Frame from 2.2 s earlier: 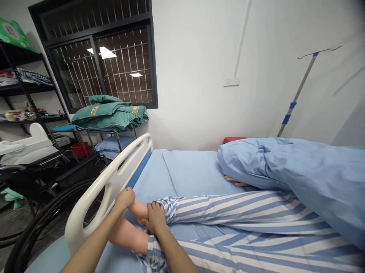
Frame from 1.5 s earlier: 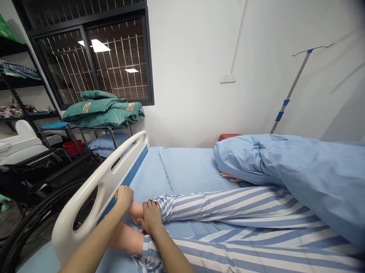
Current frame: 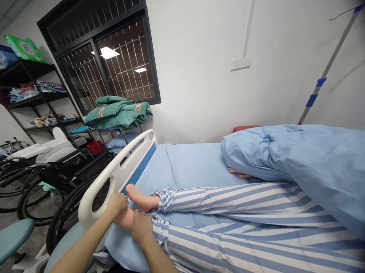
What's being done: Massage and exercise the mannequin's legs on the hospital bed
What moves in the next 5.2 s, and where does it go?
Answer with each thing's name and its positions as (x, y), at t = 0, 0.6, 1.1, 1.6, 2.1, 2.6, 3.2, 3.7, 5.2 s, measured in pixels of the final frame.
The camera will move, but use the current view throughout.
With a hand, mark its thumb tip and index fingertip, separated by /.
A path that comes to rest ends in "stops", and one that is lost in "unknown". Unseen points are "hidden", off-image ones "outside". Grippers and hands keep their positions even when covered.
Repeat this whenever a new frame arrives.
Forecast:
mannequin leg in striped pajamas: (222, 250) (224, 249) (225, 254) (222, 254) (219, 253) (220, 252) (214, 248) (207, 252) (213, 260)
left hand: (128, 199)/(125, 203) (124, 196)/(122, 201) (124, 198)/(122, 202) (127, 198)/(127, 202) (122, 200)/(121, 204) (126, 200)/(126, 205) (127, 199)/(126, 202) (120, 199)/(122, 205) (121, 200)/(121, 203)

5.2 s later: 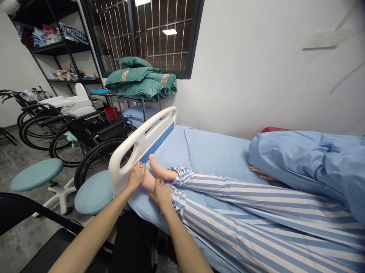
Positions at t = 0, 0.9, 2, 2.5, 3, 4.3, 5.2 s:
mannequin leg in striped pajamas: (235, 192) (226, 188) (229, 188) (223, 186) stops
mannequin leg in striped pajamas: (225, 234) (212, 219) (218, 220) stops
right hand: (153, 194)/(158, 178) (158, 175)/(160, 170) stops

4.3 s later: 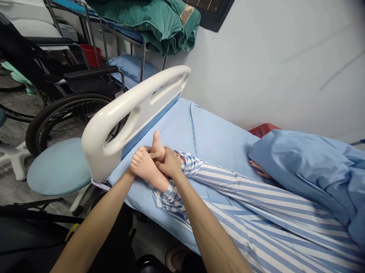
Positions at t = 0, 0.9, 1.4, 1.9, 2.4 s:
mannequin leg in striped pajamas: (237, 184) (240, 185) (247, 187) stops

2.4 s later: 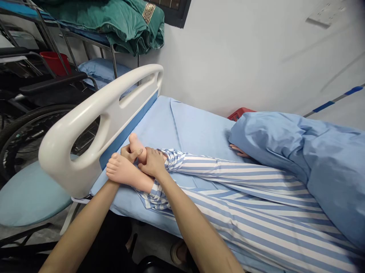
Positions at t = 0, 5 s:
mannequin leg in striped pajamas: (221, 171) (240, 176)
mannequin leg in striped pajamas: (220, 215) (236, 226)
left hand: (116, 160)/(119, 157) (124, 191)/(120, 189)
right hand: (141, 164)/(145, 153) (141, 166)/(135, 165)

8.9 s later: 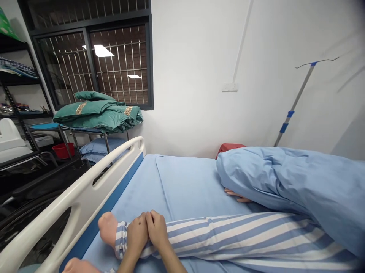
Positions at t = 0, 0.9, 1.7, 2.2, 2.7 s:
mannequin leg in striped pajamas: (207, 237) (212, 239) (214, 240) stops
right hand: (149, 213)/(148, 226) (157, 206)/(156, 219) (167, 204)/(164, 216) (171, 202)/(170, 213) (174, 206)/(171, 216)

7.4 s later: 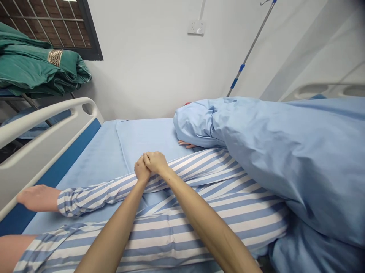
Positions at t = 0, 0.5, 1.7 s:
left hand: (147, 159)/(149, 162) (153, 153)/(156, 159) (161, 155)/(164, 162)
right hand: (145, 155)/(145, 161) (156, 150)/(152, 160) (164, 151)/(161, 159)

